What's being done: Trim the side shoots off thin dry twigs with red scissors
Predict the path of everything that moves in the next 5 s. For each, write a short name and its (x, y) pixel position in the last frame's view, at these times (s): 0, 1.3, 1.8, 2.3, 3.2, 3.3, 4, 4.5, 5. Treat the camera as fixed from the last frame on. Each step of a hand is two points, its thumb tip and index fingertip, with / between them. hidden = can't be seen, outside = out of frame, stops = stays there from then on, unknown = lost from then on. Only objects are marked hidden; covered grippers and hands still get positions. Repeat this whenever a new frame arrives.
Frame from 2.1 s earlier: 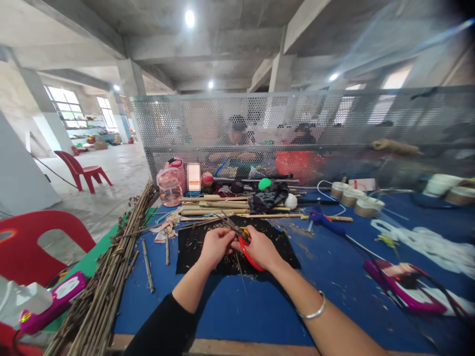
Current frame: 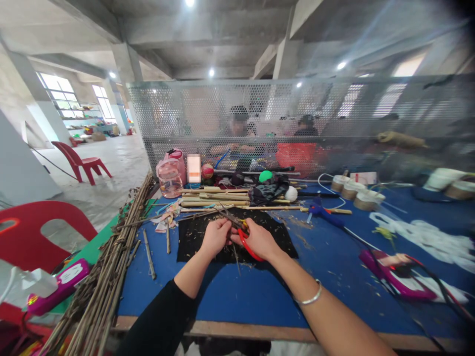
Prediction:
thin dry twig: (235, 251) (235, 249) (236, 246) (236, 244) (234, 247) (234, 247) (231, 246) (234, 247) (228, 243)
left hand: (208, 219)/(211, 225) (209, 220)/(209, 224) (209, 218)/(208, 223) (210, 218)/(210, 222) (207, 219)/(206, 219) (209, 220)/(208, 217) (207, 220)/(204, 218) (207, 221)/(206, 220) (205, 219)/(202, 219)

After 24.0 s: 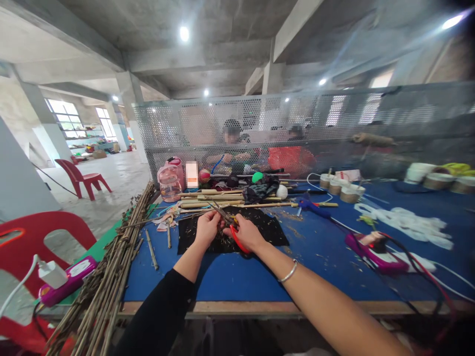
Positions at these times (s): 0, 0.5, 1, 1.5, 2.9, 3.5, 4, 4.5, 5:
red and yellow handled scissors: (231, 223) (232, 222) (246, 215) (246, 215) (244, 213) (256, 204) (265, 201) stops
thin dry twig: hidden hidden hidden hidden (214, 212) (224, 226) (229, 231) (236, 216) (220, 205)
left hand: (197, 211)/(198, 215) (194, 214)/(194, 218) (176, 208)/(177, 210) (176, 210)/(178, 210) (180, 213)/(184, 210) (204, 213)/(205, 213) (215, 223)/(215, 229) (208, 209)/(208, 211) (195, 203)/(193, 206)
right hand: (198, 228)/(208, 224) (201, 225)/(212, 223) (213, 213)/(220, 217) (214, 215)/(219, 217) (214, 213)/(220, 216) (222, 206)/(226, 208) (226, 200)/(233, 203) (225, 201)/(230, 202) (237, 194)/(233, 199)

